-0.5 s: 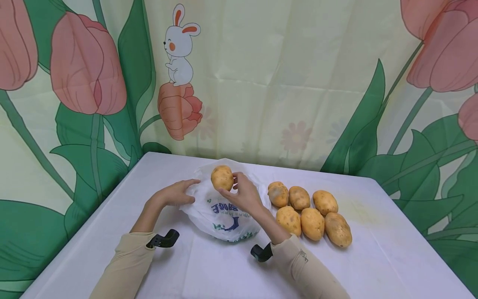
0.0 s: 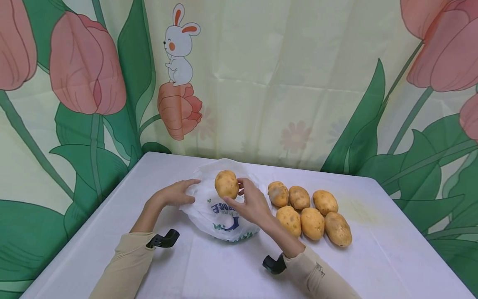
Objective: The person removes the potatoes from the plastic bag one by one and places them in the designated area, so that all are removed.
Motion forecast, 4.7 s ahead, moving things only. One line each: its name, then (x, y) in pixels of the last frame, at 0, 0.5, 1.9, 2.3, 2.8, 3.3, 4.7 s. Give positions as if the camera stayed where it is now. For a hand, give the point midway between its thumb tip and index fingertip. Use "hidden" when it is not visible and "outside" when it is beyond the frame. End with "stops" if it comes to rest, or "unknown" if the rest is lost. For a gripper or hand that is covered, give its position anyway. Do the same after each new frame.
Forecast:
yellow potato: (226, 184) (231, 191) (272, 194) (281, 195) (295, 197) (306, 200) (335, 206)
right hand: (232, 190) (237, 196) (279, 202) (289, 203) (303, 206) (315, 208) (344, 213)

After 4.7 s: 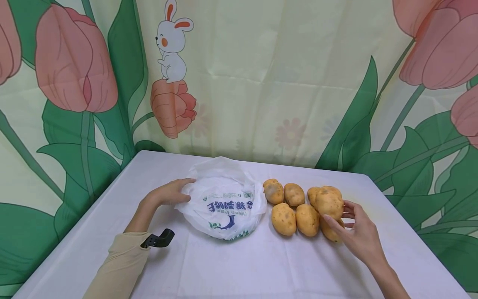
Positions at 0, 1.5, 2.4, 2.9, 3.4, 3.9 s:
yellow potato: (329, 203) (358, 216) (355, 227) stops
right hand: (339, 210) (369, 223) (365, 232) (366, 230) (365, 224) (345, 219)

